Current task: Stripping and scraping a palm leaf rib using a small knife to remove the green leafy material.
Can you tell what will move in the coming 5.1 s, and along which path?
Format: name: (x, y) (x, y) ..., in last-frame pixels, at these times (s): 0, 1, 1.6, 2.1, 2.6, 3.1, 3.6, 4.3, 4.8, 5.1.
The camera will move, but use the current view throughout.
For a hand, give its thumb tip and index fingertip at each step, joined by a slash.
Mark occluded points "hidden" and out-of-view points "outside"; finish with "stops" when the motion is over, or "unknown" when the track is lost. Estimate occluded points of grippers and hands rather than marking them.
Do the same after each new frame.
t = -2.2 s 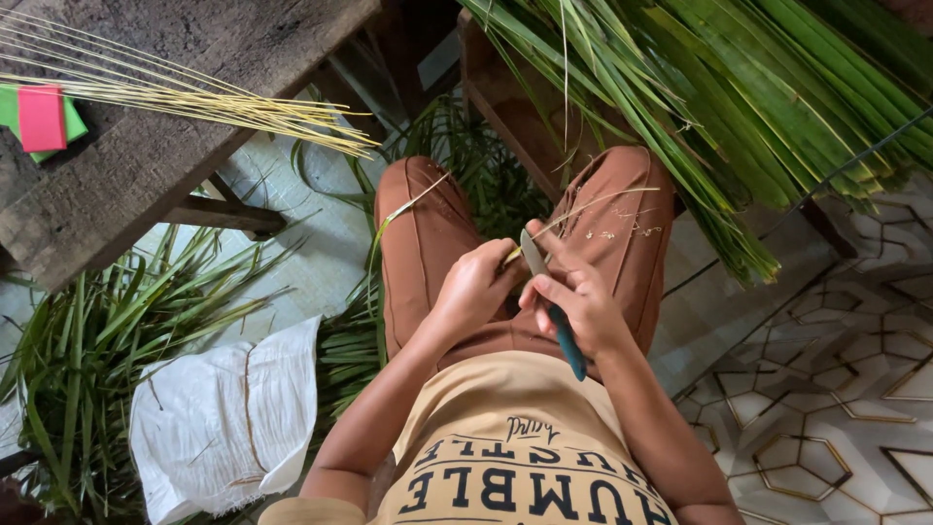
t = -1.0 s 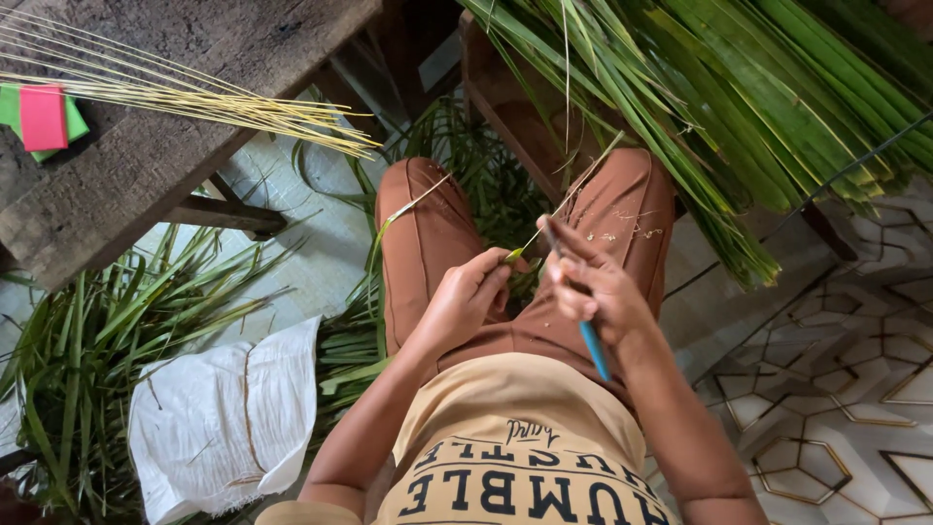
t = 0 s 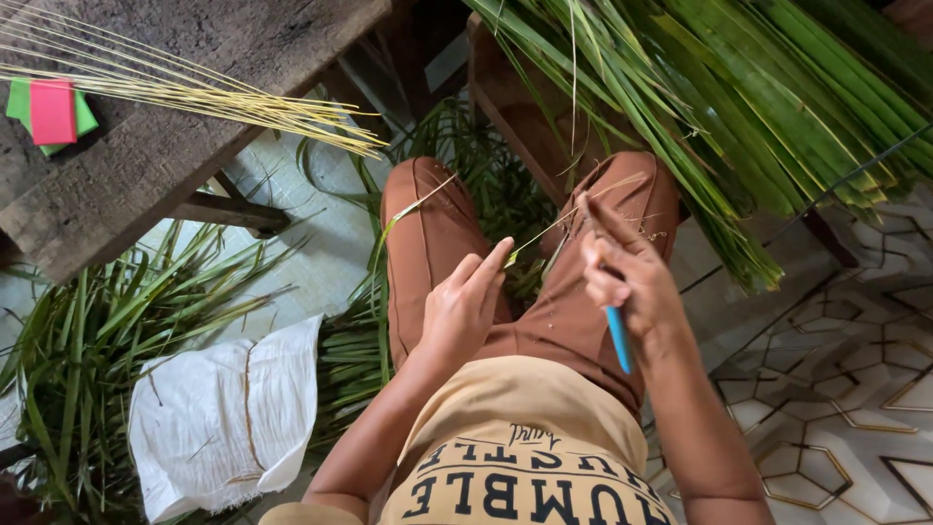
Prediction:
small knife with blue handle: (606, 286) (569, 316) (576, 306) (543, 326) (555, 321) (556, 319) (562, 324) (565, 320) (584, 286) (583, 282)
palm leaf rib with green leaf: (513, 257) (514, 254) (491, 242) (514, 249) (524, 261) (540, 259) (541, 261) (547, 250) (527, 252) (512, 242)
left hand: (498, 276)/(510, 238) (498, 269)/(522, 268) (513, 274)/(514, 233) (508, 293)/(489, 204) (510, 272)/(520, 270) (529, 260)/(533, 281) (525, 265)/(520, 284) (527, 279)/(537, 256) (497, 291)/(512, 266) (491, 270)/(505, 243)
right hand: (599, 248)/(587, 197) (556, 288)/(543, 233) (564, 282)/(563, 228) (530, 294)/(523, 250) (542, 292)/(530, 242) (542, 295)/(532, 256) (545, 299)/(535, 253) (551, 289)/(543, 247) (571, 249)/(565, 203) (572, 248)/(573, 190)

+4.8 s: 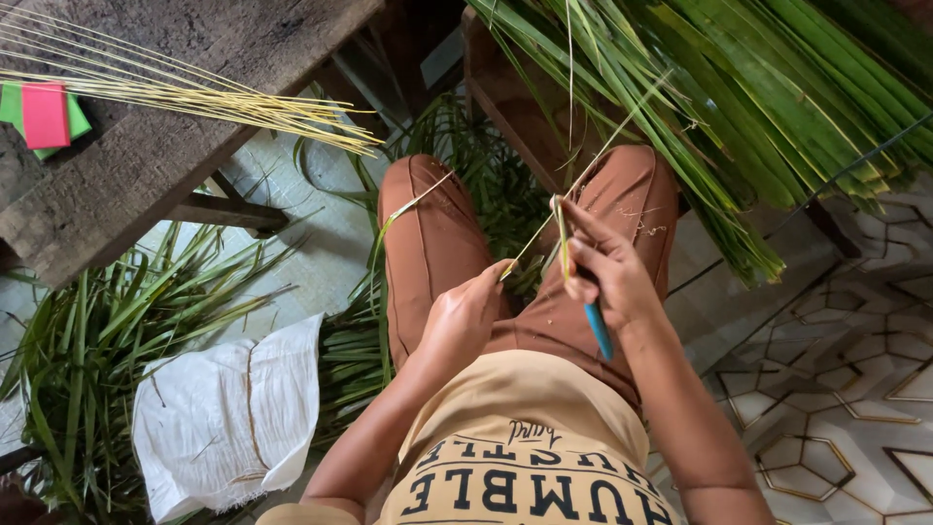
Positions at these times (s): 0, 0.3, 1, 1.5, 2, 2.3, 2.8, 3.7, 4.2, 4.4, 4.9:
small knife with blue handle: (583, 283) (582, 279) (590, 282) (556, 316) (612, 279) (553, 327) (605, 285) (566, 307) (560, 303) (562, 304) (576, 295)
palm leaf rib with green leaf: (525, 249) (510, 239) (527, 243) (527, 247) (518, 266) (524, 258) (522, 268) (524, 250) (524, 244) (525, 248) (528, 250)
left hand: (495, 288)/(510, 263) (489, 268)/(503, 240) (496, 280)/(511, 255) (517, 273)/(522, 275) (500, 292)/(508, 305) (508, 280)/(516, 294) (494, 289)/(502, 307) (512, 278)/(515, 284) (512, 266)/(517, 274) (512, 266)/(514, 265) (504, 280)/(514, 263)
right hand: (569, 245)/(562, 198) (571, 245)/(571, 185) (579, 245)/(568, 196) (542, 286)/(533, 244) (606, 238)/(598, 189) (538, 300)/(527, 258) (597, 250)/(587, 205) (553, 287)/(550, 224) (551, 294)/(547, 253) (552, 294)/(547, 236) (566, 280)/(554, 230)

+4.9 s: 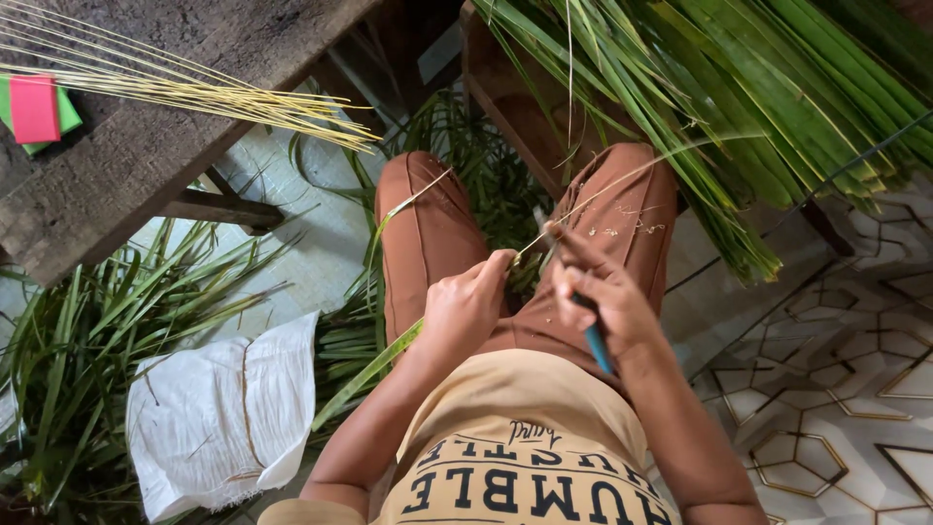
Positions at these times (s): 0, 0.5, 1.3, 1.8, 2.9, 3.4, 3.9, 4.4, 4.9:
small knife with blue handle: (576, 292) (570, 302) (562, 310) (612, 271) (551, 310) (555, 314) (564, 298) (606, 255) (565, 294)
palm leaf rib with green leaf: (528, 246) (525, 247) (528, 256) (528, 264) (550, 256) (554, 263) (561, 239) (545, 242) (552, 225)
left hand: (504, 276)/(514, 259) (506, 278)/(512, 279) (510, 285)/(515, 305) (507, 293)/(508, 314) (529, 270)/(536, 274) (521, 269)/(523, 289) (527, 285)/(540, 255) (496, 292)/(515, 259) (513, 279)/(531, 248)
right hand: (567, 276)/(554, 226) (556, 284)/(548, 250) (555, 297)/(544, 245) (608, 255)/(600, 202) (543, 301)/(532, 250) (547, 306)/(533, 285) (554, 286)/(549, 243) (599, 236)/(603, 184) (557, 277)/(547, 232)

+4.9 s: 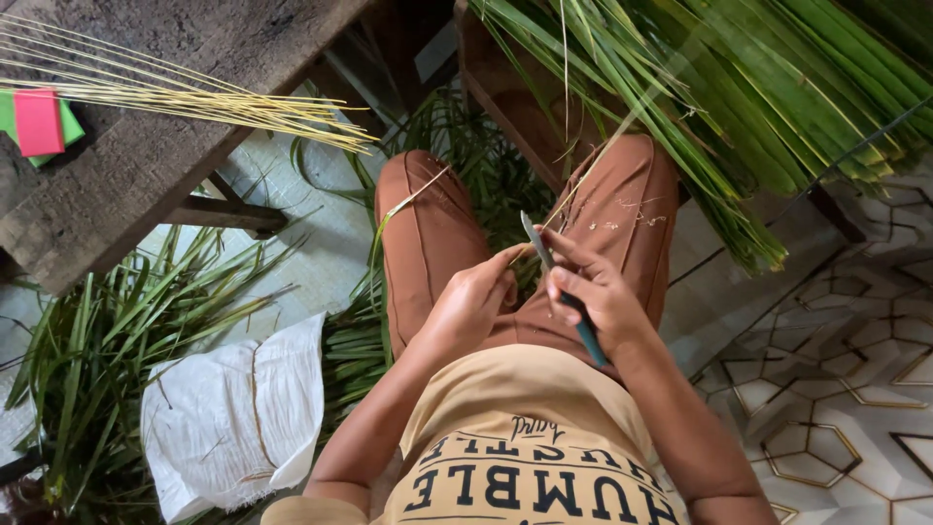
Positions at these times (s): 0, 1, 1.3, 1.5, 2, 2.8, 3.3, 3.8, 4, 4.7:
small knife with blue handle: (563, 290) (610, 279) (571, 300) (566, 307) (558, 309) (557, 309) (574, 300) (582, 281) (555, 308) (564, 309)
palm leaf rib with green leaf: (548, 222) (541, 249) (541, 239) (550, 234) (543, 233) (548, 230) stops
left hand: (510, 277)/(527, 245) (500, 290)/(514, 287) (506, 283)/(520, 271) (510, 283)/(524, 286) (497, 280)/(512, 288) (503, 279)/(520, 282) (502, 291)/(520, 267) (495, 296)/(517, 255) (498, 288)/(516, 253) (497, 291)/(520, 266)
right hand: (554, 274)/(543, 229) (603, 248)/(592, 197) (563, 283)/(551, 223) (558, 292)/(540, 243) (552, 296)/(537, 245) (548, 295)/(532, 246) (563, 281)/(554, 225) (573, 263)/(563, 212) (546, 292)/(535, 241) (555, 294)/(541, 240)

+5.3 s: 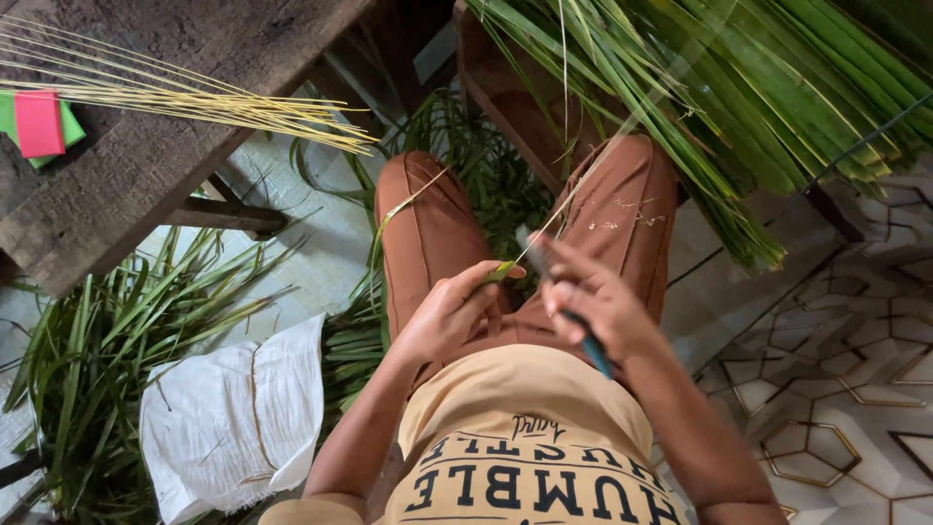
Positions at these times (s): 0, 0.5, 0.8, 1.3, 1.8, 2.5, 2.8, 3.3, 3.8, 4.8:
small knife with blue handle: (567, 303) (594, 294) (612, 284) (587, 291) (557, 305) (566, 303) (563, 300) (550, 309) (552, 309) (593, 270)
palm leaf rib with green leaf: (547, 226) (550, 232) (548, 233) (555, 230) (550, 223) (557, 216) (557, 217) (557, 219) (566, 229) (554, 209)
left hand: (495, 286)/(522, 269) (491, 292)/(516, 286) (488, 292)/(514, 287) (492, 293)/(518, 288) (498, 289)/(517, 256) (498, 285)/(521, 241) (517, 281)/(524, 236) (517, 263)/(526, 273) (512, 268)/(518, 282) (498, 276)/(522, 248)
right hand: (558, 289)/(546, 232) (582, 278)/(563, 224) (603, 258)/(591, 201) (580, 277)/(565, 224) (547, 293)/(538, 235) (556, 288)/(550, 230) (554, 285)/(545, 236) (537, 301)/(529, 243) (535, 303)/(522, 253) (583, 256)/(583, 196)

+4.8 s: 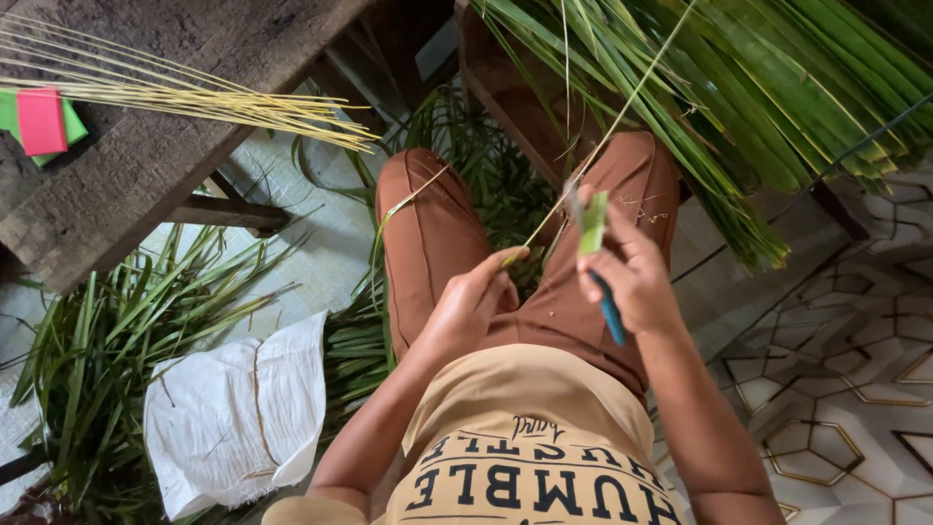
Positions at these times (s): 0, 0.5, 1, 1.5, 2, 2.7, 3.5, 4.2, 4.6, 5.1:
small knife with blue handle: (595, 270) (567, 294) (593, 273) (557, 299) (591, 273) (574, 295) (559, 307) (566, 307) (588, 294) (562, 309)
left hand: (500, 275)/(523, 247) (505, 276)/(527, 249) (496, 279)/(515, 267) (509, 268)/(523, 271) (495, 290)/(506, 284) (500, 282)/(513, 282) (501, 283)/(517, 289) (499, 287)/(509, 267) stops
right hand: (585, 255)/(585, 195) (558, 287)/(546, 234) (583, 258)/(573, 198) (546, 291)/(534, 238) (582, 259)/(571, 204) (562, 285)/(551, 233) (552, 297)/(539, 251) (555, 289)/(544, 239) (575, 273)/(560, 231) (554, 295)/(539, 246)

